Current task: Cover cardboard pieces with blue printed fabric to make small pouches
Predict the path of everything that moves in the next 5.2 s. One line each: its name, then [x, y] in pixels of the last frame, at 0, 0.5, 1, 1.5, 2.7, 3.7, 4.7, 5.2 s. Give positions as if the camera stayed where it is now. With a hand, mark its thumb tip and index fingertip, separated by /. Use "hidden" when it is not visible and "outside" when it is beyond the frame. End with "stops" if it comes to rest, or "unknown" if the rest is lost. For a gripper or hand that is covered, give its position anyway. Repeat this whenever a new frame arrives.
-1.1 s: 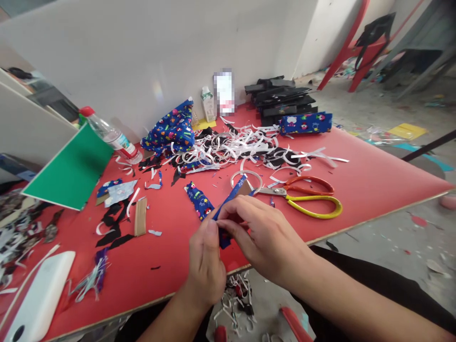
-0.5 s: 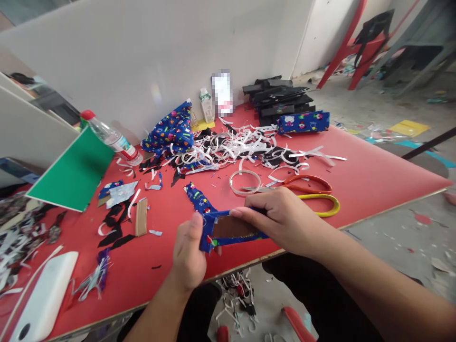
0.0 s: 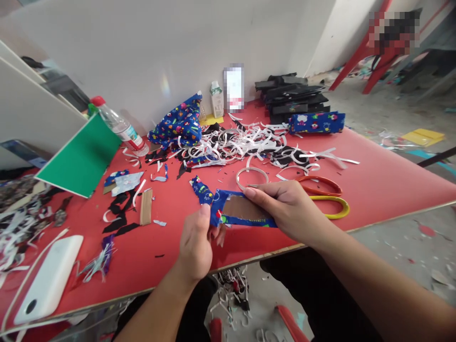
cardboard piece covered in blue printed fabric: [242, 209] [253, 208] [249, 200] [246, 237] [245, 229] [228, 223] [232, 226] [238, 228]
scissors with red and yellow handles: [313, 195] [313, 195] [313, 195] [313, 195] [313, 195] [299, 210] [289, 215] [291, 215]
left hand: [201, 202]/[212, 237] [224, 207]/[224, 236] [229, 211]/[223, 201] [231, 207]/[230, 198] [258, 224]/[250, 210] [238, 216]/[232, 208] [244, 220]/[238, 206] [250, 224]/[244, 206]
right hand: [240, 189]/[264, 212] [250, 189]/[275, 212] [255, 181]/[277, 208] [245, 215]/[238, 206] [260, 188]/[256, 189] [305, 223]/[304, 201] [295, 224]/[297, 209] [296, 224]/[297, 209]

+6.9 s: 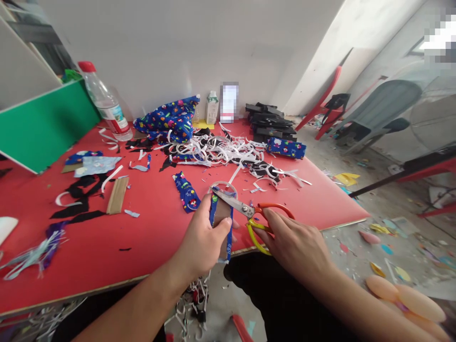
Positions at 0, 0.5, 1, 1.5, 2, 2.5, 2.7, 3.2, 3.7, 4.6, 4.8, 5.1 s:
cardboard piece covered in blue printed fabric: [222, 223] [218, 220] [211, 191] [185, 179] [182, 174] [180, 178] [180, 180] [185, 180] [182, 181] stops
scissors with red and yellow handles: [254, 215] [273, 196] [260, 191] [249, 200] [246, 215] [246, 213] [247, 213] [254, 213] [250, 217] stops
left hand: [233, 216]/[227, 205] [220, 193]/[223, 202] [206, 192]/[193, 190] [206, 185]/[199, 183] [203, 180]/[195, 176] [199, 181]/[190, 176] [199, 183]/[191, 178] [203, 187]/[197, 177] [199, 189]/[189, 192] [202, 187]/[192, 177] stops
right hand: [261, 221]/[261, 215] [268, 208]/[277, 199] [245, 205]/[259, 206] [240, 212]/[248, 208] [247, 226]/[249, 214] [245, 221]/[253, 213] [249, 222]/[255, 211] [255, 219]/[261, 209] [254, 219]/[258, 217] [256, 224]/[262, 212] stops

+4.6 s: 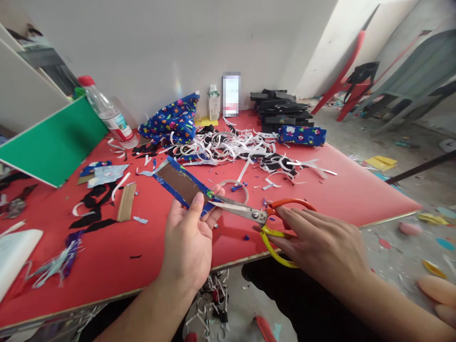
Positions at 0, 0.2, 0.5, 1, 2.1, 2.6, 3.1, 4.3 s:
cardboard piece covered in blue printed fabric: [182, 185] [182, 186] [183, 187] [203, 187] [232, 193] [235, 196] [260, 236] [213, 218]
scissors with red and yellow handles: [264, 219] [264, 219] [262, 220] [280, 203] [302, 189] [310, 193] stops
left hand: [204, 191]/[194, 180] [205, 190]/[193, 179] [202, 191]/[195, 181] [213, 193]/[213, 190] [244, 213]/[242, 205] [261, 224]/[256, 212] [255, 214]/[265, 213] [211, 196]/[210, 194]
right hand: [269, 228]/[276, 213] [269, 227]/[276, 214] [273, 225]/[275, 215] [278, 210]/[281, 205] [305, 192]/[304, 191] [255, 219]/[267, 237] [262, 213]/[262, 216] [238, 192]/[225, 180]

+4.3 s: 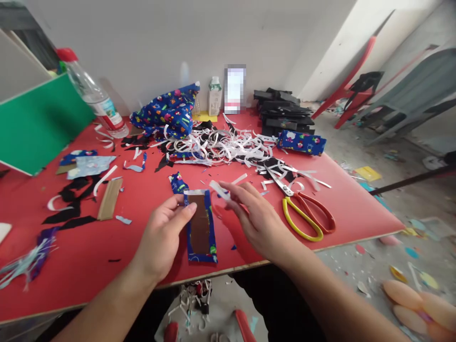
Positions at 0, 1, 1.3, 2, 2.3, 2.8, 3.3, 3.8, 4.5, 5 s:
cardboard piece covered in blue printed fabric: [200, 227] [225, 246] [212, 238] [223, 245] [218, 242] [208, 194] [206, 196] [206, 197] [209, 207] [215, 236]
thin roll of double-sided tape: [226, 194] [250, 194] [244, 188] [245, 201] [253, 203] [285, 176] [235, 226] [239, 224] [254, 194] [279, 205]
left hand: [200, 203]/[199, 199] [217, 219]/[219, 207] [208, 211]/[208, 208] [217, 211]/[223, 212] [211, 208]/[212, 214] [209, 211]/[204, 198] [215, 209]/[211, 203] [223, 217]/[215, 208] [232, 247]/[228, 260] [216, 209]/[213, 207]
right hand: [230, 200]/[217, 185] [274, 174]/[272, 197] [253, 193]/[247, 177] [243, 194]/[232, 188] [239, 194]/[237, 191] [280, 176]/[278, 176] [221, 226]/[219, 230] [226, 224]/[228, 229] [241, 205]/[249, 183] [266, 210]/[257, 209]

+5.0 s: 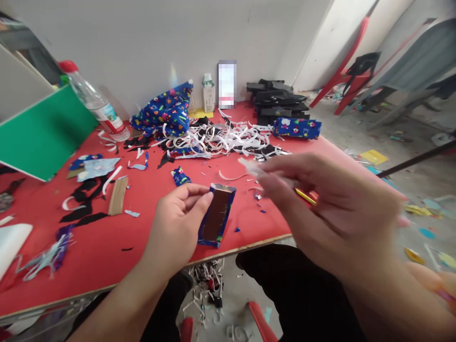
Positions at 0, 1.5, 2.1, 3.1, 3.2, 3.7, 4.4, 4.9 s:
cardboard piece covered in blue printed fabric: [217, 216] [225, 229] [221, 226] [222, 227] [222, 228] [224, 233] [214, 240] [220, 236]
thin roll of double-sided tape: [267, 174] [249, 203] [252, 203] [250, 205] [250, 204] [246, 210] [247, 201] [247, 196]
left hand: [215, 191]/[213, 191] [218, 195]/[217, 197] [213, 191]/[211, 194] [210, 191]/[210, 194] [210, 191]/[209, 194] [225, 198]/[223, 204] [219, 201]/[221, 218] [223, 201]/[224, 214]
right hand: [256, 179]/[248, 180] [227, 195]/[232, 200] [232, 189]/[231, 203] [230, 191]/[230, 204] [230, 190]/[230, 202] [227, 196]/[229, 208] [230, 203]/[226, 192] [227, 205]/[230, 210]

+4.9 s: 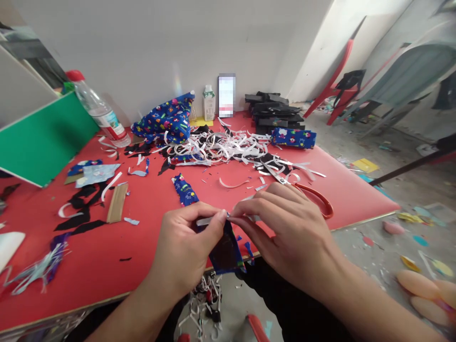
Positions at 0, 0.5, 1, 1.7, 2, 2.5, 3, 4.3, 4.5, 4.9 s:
cardboard piece covered in blue printed fabric: [224, 245] [213, 248] [215, 244] [215, 203] [227, 194] [230, 205] [227, 197] [221, 199] [207, 192] [222, 192]
thin roll of double-sided tape: [251, 205] [253, 193] [245, 193] [232, 182] stops
small white strip of tape backing: hidden hidden hidden hidden [216, 205] [215, 213] hidden [221, 217] [239, 203] [223, 193]
left hand: [227, 210]/[228, 222] [217, 200]/[210, 211] [221, 199]/[213, 210] [213, 193]/[207, 202] [219, 199]/[212, 200] [215, 206]/[214, 216] [221, 211]/[224, 219] [215, 208]/[216, 218] [193, 196]/[194, 204] [207, 207]/[207, 211]
right hand: [231, 214]/[234, 218] [239, 211]/[237, 218] [243, 183]/[244, 154] [226, 210]/[221, 207] [222, 210]/[218, 207] [220, 217]/[216, 213] [231, 220]/[220, 220] [231, 219]/[227, 224] [246, 206]/[246, 210] [236, 214]/[235, 198]

